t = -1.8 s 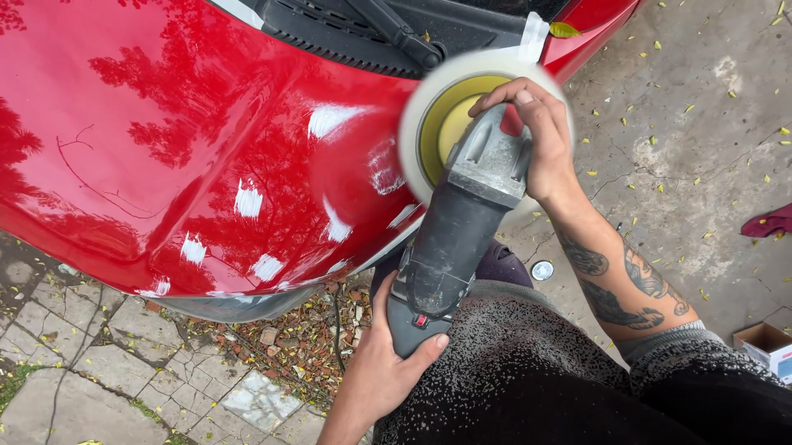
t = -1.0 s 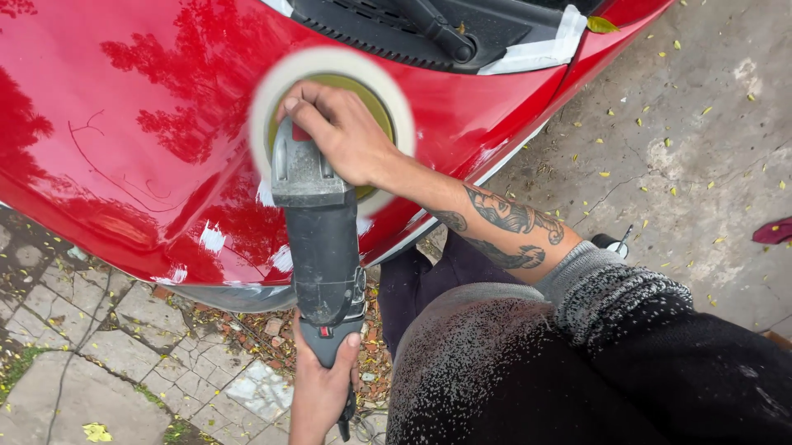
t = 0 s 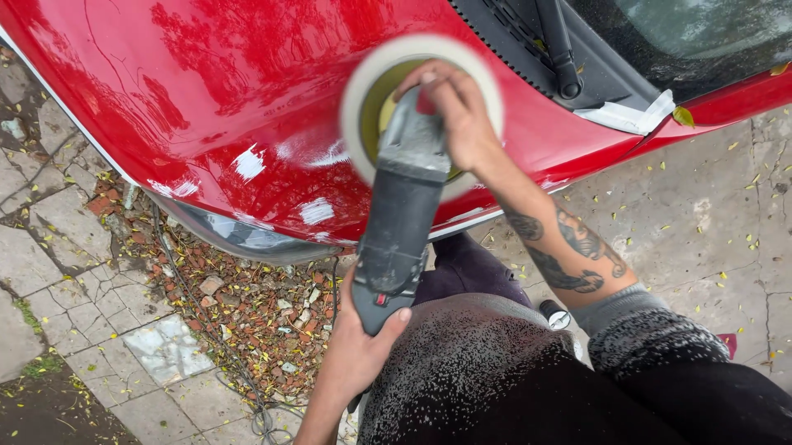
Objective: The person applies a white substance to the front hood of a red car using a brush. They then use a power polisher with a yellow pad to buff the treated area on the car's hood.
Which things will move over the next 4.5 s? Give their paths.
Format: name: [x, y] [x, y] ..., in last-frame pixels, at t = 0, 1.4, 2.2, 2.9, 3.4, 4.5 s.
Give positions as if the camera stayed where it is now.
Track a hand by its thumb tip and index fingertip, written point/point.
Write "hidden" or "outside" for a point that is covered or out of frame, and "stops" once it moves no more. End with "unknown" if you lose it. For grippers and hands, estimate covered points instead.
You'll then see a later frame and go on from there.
gray power polisher with yellow and white pad: [408, 179] [348, 192] [405, 152] [278, 219] [436, 159] [322, 227]
left hand: [401, 313]/[345, 264] [379, 312]/[324, 282] [412, 285]/[359, 237] [327, 337]/[295, 310] [419, 296]/[370, 239] [360, 342]/[316, 311]
right hand: [432, 80]/[409, 95] [329, 96]/[320, 120] [413, 73]/[385, 74] [232, 151]/[238, 163] [463, 47]/[432, 75] [285, 157]/[282, 169]

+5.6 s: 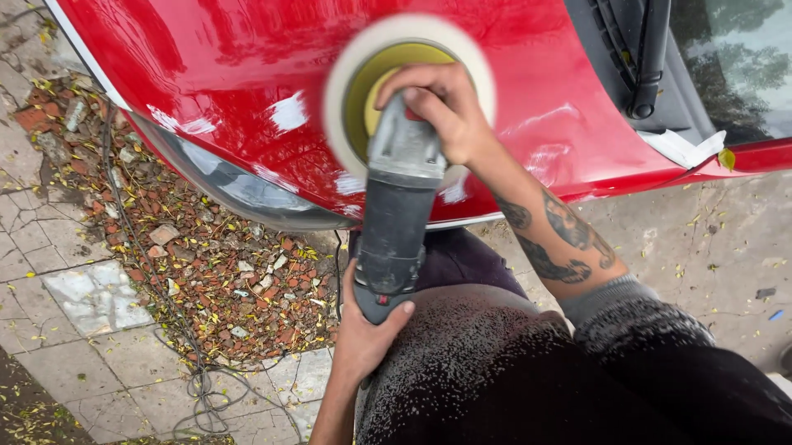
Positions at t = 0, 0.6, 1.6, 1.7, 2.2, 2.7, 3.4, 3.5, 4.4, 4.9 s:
gray power polisher with yellow and white pad: [402, 177] [294, 214] [542, 160] [523, 157] [365, 194] [311, 211] [502, 203] [524, 207] [392, 229] [400, 241]
left hand: [415, 311]/[357, 265] [346, 315]/[320, 299] [506, 289]/[446, 227] [492, 293]/[436, 231] [387, 314]/[339, 274] [352, 315]/[316, 288] [476, 319]/[423, 267] [495, 320]/[440, 267] [402, 334]/[361, 292] [418, 339]/[368, 300]
right hand: [415, 100]/[385, 106] [255, 149]/[245, 156] [600, 84]/[557, 79] [573, 79]/[530, 77] [355, 121]/[335, 128] [282, 151]/[266, 156] [549, 142]/[515, 138] [573, 145]/[540, 141] [396, 177]/[373, 176] [404, 193]/[381, 190]

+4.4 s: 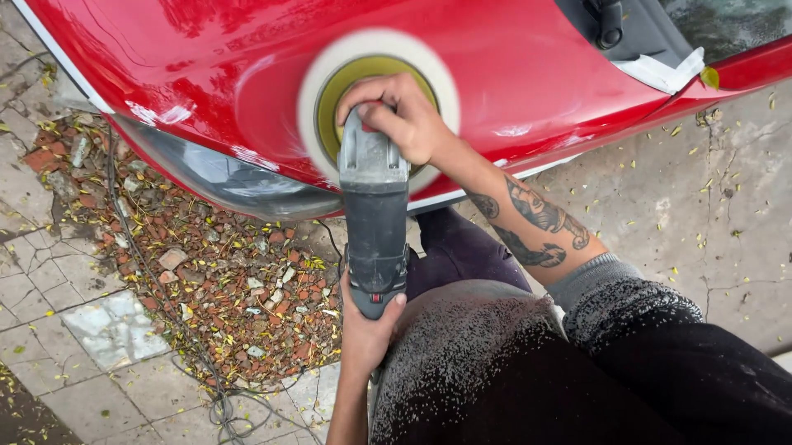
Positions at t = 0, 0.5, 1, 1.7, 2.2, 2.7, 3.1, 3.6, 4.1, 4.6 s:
gray power polisher with yellow and white pad: [375, 184] [384, 195] [527, 170] [432, 187] [362, 220] [456, 205] [559, 187] [568, 197] [439, 230] [353, 243]
left hand: [401, 299]/[356, 265] [418, 301]/[364, 269] [518, 286]/[452, 244] [463, 300]/[404, 267] [421, 308]/[386, 292] [479, 307]/[424, 275] [542, 296]/[481, 254] [538, 299]/[483, 247] [449, 320]/[399, 280] [403, 318]/[368, 294]
right hand: [366, 117]/[345, 122] [376, 133]/[354, 137] [566, 99]/[530, 101] [432, 116]/[406, 126] [335, 170]/[317, 175] [467, 148]/[441, 148] [607, 123]/[572, 122] [630, 143]/[590, 134] [454, 183]/[426, 180] [331, 215]/[316, 214]

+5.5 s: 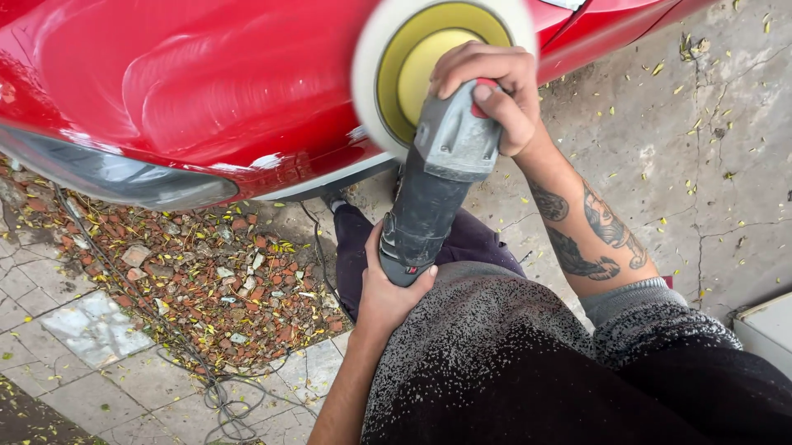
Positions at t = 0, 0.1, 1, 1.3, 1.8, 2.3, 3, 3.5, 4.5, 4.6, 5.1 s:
gray power polisher with yellow and white pad: [443, 166] [466, 156] [325, 199] [263, 214] [223, 199] [389, 141] [284, 148] [158, 187] [355, 51] [338, 39] [189, 134]
left hand: [433, 269]/[380, 219] [445, 263]/[392, 209] [356, 289]/[308, 247] [325, 301]/[282, 269] [300, 302]/[258, 271] [396, 274]/[339, 224] [324, 283]/[276, 236] [258, 290]/[240, 269] [360, 229]/[305, 168] [352, 226]/[299, 166] [265, 272]/[225, 238]
right hand: [483, 104]/[445, 94] [517, 93]/[477, 83] [307, 143]/[281, 143] [203, 174]/[186, 173] [155, 135]/[143, 141] [408, 48]/[369, 52] [260, 47]/[236, 63] [62, 117]/[64, 138] outside outside [117, 25]/[108, 53]

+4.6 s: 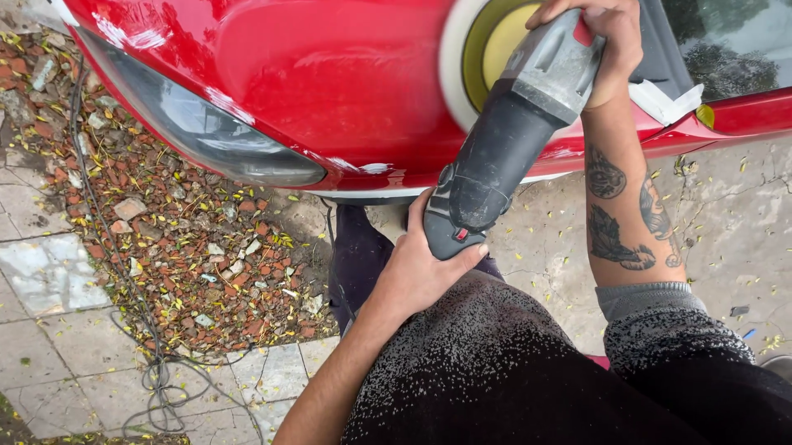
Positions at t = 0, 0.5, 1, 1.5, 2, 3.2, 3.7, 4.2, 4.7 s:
gray power polisher with yellow and white pad: [525, 109] [355, 138] [245, 139] [435, 117] [489, 50] [236, 64] [467, 40] [456, 69] [256, 104]
left hand: [483, 253]/[429, 189] [370, 271]/[325, 229] [301, 258]/[282, 249] [430, 251]/[375, 201] [458, 216]/[398, 152] [263, 210]/[227, 174] [436, 198]/[384, 133] [417, 217]/[371, 154] [281, 243]/[239, 206]
right hand: [600, 16]/[555, 12] [355, 44]/[326, 58] [203, 50]/[194, 68] [466, 15]/[424, 27] outside outside outside outside outside/[209, 8]

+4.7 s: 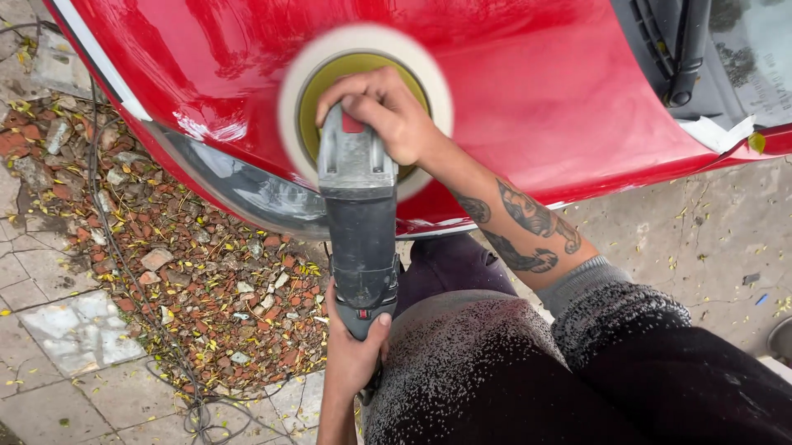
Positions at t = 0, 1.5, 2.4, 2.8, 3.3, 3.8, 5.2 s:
gray power polisher with yellow and white pad: [359, 192] [543, 186] [343, 182] [549, 130] [539, 159] [318, 211] [353, 189]
left hand: [388, 315]/[331, 278] [518, 315]/[466, 253] [377, 302]/[342, 274] [525, 268]/[458, 212] [512, 295]/[450, 231] [328, 331]/[289, 275] [352, 318]/[310, 262]
right hand: [351, 104]/[323, 118] [601, 96]/[551, 100] [327, 96]/[302, 106] [601, 29]/[550, 36] [594, 68]/[543, 78] [321, 137]/[294, 139] [370, 108]/[338, 115]

